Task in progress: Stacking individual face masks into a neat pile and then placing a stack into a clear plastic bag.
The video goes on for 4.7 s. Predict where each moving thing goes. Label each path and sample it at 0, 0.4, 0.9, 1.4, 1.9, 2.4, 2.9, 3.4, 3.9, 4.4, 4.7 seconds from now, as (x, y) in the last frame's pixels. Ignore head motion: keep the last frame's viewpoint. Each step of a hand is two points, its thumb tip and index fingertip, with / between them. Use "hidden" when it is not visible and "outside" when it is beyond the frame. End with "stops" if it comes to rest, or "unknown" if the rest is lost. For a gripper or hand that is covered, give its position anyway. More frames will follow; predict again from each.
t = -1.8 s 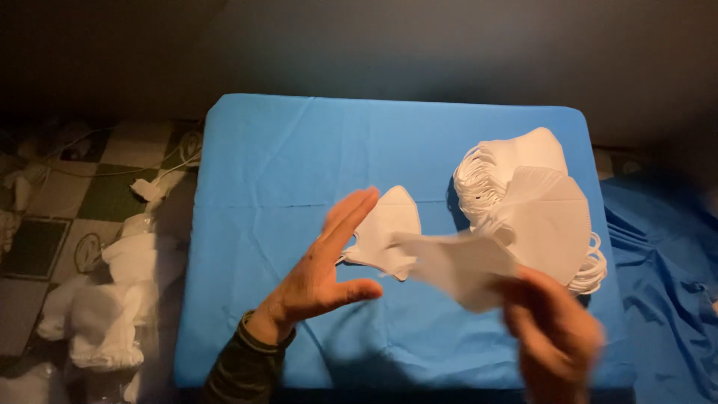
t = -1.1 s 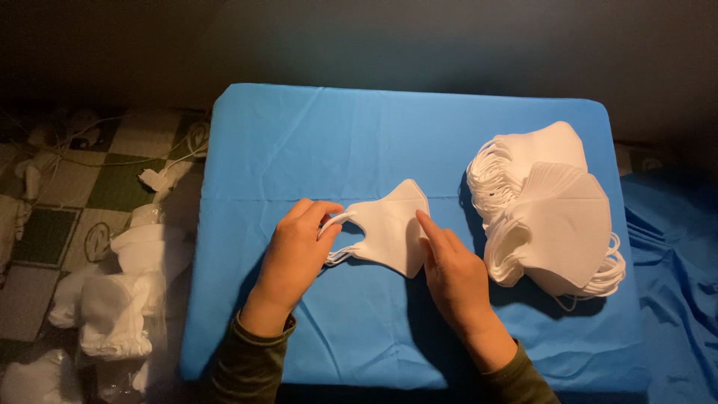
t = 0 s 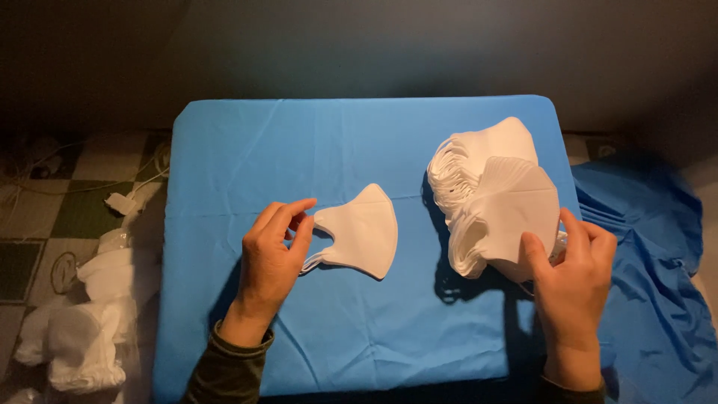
white face mask: (519, 223) (519, 225) (377, 238) (356, 231) (357, 232) (360, 230) (360, 230) (360, 230) (360, 230) hidden hidden
white face mask: hidden hidden (517, 218) (517, 218) (517, 218) (517, 218) (515, 218) (517, 218) (445, 254) (356, 229) (356, 230)
left hand: (306, 217)/(314, 204) (315, 221)/(320, 206) (341, 256)/(335, 197) (307, 230)/(312, 211) (305, 239)/(308, 218) (309, 227)/(307, 206) (310, 226)/(311, 207) (314, 226)/(313, 208) (345, 266)/(336, 198) (311, 227)/(314, 204) (308, 236)/(309, 213)
right hand: (531, 240)/(561, 211) (548, 240)/(552, 235) (419, 264)/(431, 212) (394, 247)/(385, 220) (392, 244)/(384, 222) (536, 230)/(572, 198) (527, 235)/(559, 210) (528, 237)/(559, 217) (489, 273)/(488, 252) (394, 239)/(390, 205) (391, 239)/(382, 214)

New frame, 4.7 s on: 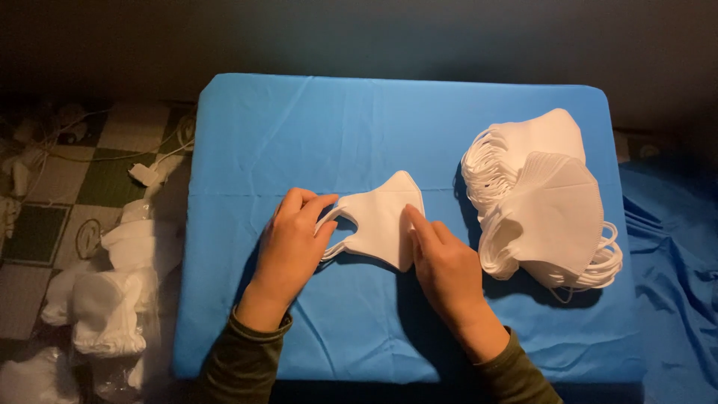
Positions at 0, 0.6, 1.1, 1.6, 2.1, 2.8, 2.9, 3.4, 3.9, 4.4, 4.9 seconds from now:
white face mask: (556, 218) (556, 218) (554, 215) (553, 228) (403, 228) (381, 224) (380, 223) (380, 224) (386, 226) stops
white face mask: hidden hidden hidden hidden (554, 218) (554, 218) (554, 218) (554, 218) (554, 218) (553, 216) (527, 241)
left hand: (330, 224)/(333, 200) (339, 215)/(327, 186) (341, 210)/(331, 184) (347, 215)/(338, 182) (356, 233)/(361, 199) (328, 222)/(331, 204) (329, 223)/(331, 206) (330, 221)/(334, 209) (333, 211)/(328, 189) (338, 212)/(336, 192) (359, 239)/(357, 196)
right hand: (416, 233)/(409, 207) (489, 250)/(504, 220) (561, 241)/(606, 211) (599, 247)/(601, 240) (446, 250)/(465, 205) (424, 233)/(416, 209) (423, 232)/(415, 209) (421, 235)/(417, 209) (573, 241)/(636, 204) (570, 244)/(604, 219) (574, 266)/(578, 257)

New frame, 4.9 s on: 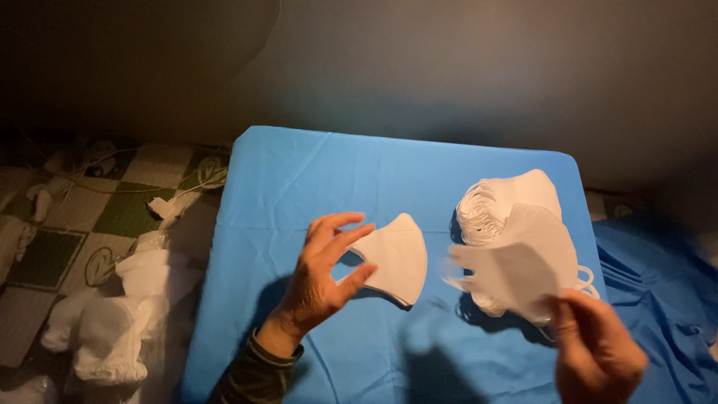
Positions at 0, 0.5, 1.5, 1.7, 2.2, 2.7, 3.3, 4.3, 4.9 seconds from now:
white face mask: (514, 277) (394, 256) (391, 255) (391, 255) (391, 255) (391, 255) hidden hidden hidden
white face mask: hidden (534, 256) (534, 256) (534, 256) (534, 253) (525, 265) (393, 253) stops
left hand: (371, 265)/(370, 229) (355, 249)/(357, 225) (354, 249)/(337, 227) (351, 242)/(338, 223) (353, 242)/(341, 223) (366, 253)/(364, 230) (350, 248)/(350, 224) (341, 253)/(344, 237) (347, 248)/(339, 217)
right hand: (556, 301)/(558, 293) (433, 271)/(440, 240) (453, 281)/(452, 258) (531, 273)/(561, 251) (531, 275)/(575, 254) (566, 286)/(565, 279) (429, 271)/(435, 235) (477, 265)/(482, 252) (532, 278)/(575, 246)

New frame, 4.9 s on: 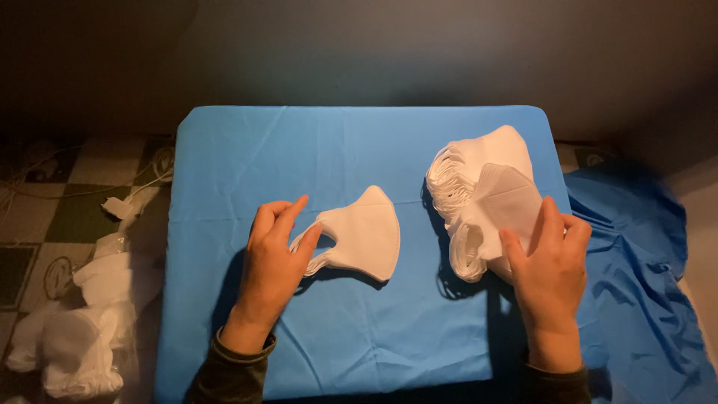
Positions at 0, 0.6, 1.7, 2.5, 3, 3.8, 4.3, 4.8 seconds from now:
white face mask: (508, 210) (510, 208) (511, 211) (507, 220) (446, 263) (359, 232) stops
left hand: (315, 230)/(304, 198) (316, 228)/(308, 199) (319, 229)/(313, 200) (321, 230)/(316, 202) (362, 274)/(344, 207) (310, 245)/(311, 218) (318, 230)/(308, 200) (320, 229)/(316, 204)
right hand: (508, 239)/(549, 201) (507, 236)/(551, 203) (516, 238)/(550, 210) (530, 236)/(537, 211) (492, 283)/(499, 265) (396, 237)/(378, 224) (528, 240)/(564, 206) (512, 233)/(538, 211)

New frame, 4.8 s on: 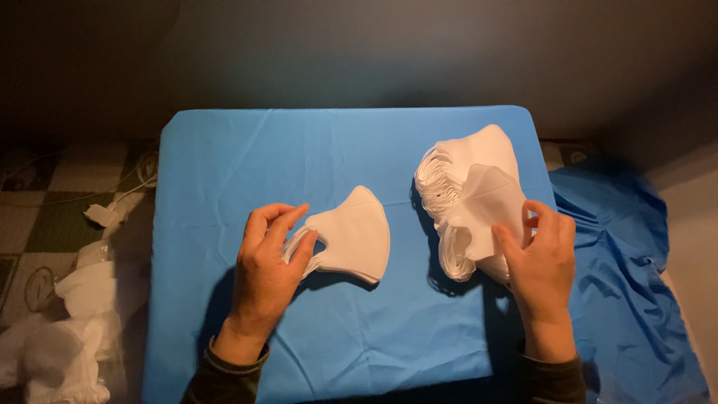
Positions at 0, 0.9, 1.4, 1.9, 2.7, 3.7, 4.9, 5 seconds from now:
white face mask: (491, 212) (372, 242) (348, 234) (352, 233) (352, 233) hidden hidden hidden
white face mask: hidden (494, 211) (494, 211) (494, 211) (492, 210) (352, 233) stops
left hand: (308, 233)/(304, 207) (326, 252)/(309, 201) (301, 238)/(305, 215) (306, 243)/(299, 217) (306, 228)/(301, 204) (300, 231)/(301, 206) (309, 233)/(295, 204) (307, 233)/(294, 204)
right hand: (500, 232)/(524, 209) (416, 259)/(415, 231) (389, 241)/(379, 217) (402, 250)/(394, 226) (498, 228)/(533, 206) (395, 250)/(394, 215) (506, 228)/(537, 191) (502, 231)/(536, 193)

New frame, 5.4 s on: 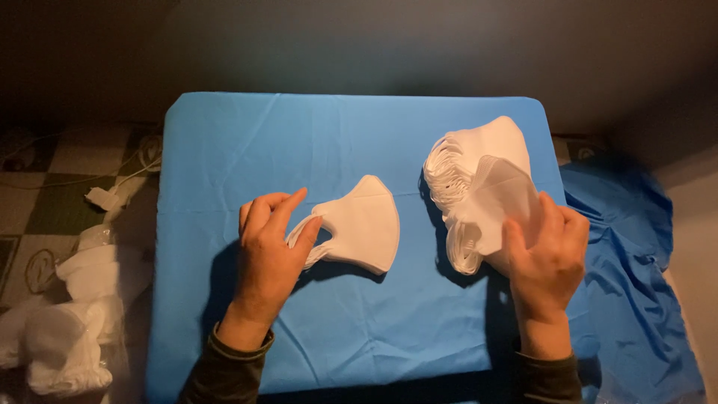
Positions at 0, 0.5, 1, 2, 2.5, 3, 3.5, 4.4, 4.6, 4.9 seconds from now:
white face mask: (500, 204) (500, 205) (489, 236) (359, 226) (363, 222) (363, 222) (363, 222) hidden hidden hidden
white face mask: hidden hidden (503, 198) (503, 198) (503, 198) (499, 203) (499, 204) (359, 222) (349, 226) (351, 226)
left hand: (315, 220)/(302, 191) (323, 220)/(312, 191) (353, 254)/(338, 201) (305, 231)/(308, 209) (313, 226)/(301, 197) (307, 219)/(303, 192) (308, 220)/(304, 193) (324, 231)/(317, 192) (313, 225)/(313, 198) (317, 234)/(310, 202)
right hand: (516, 224)/(545, 196) (533, 221)/(540, 195) (537, 250)/(540, 244) (398, 231)/(383, 215) (468, 224)/(471, 215) (512, 227)/(539, 196) (512, 222)/(541, 190) (410, 233)/(416, 197) (396, 232)/(392, 208) (395, 235)/(389, 217)

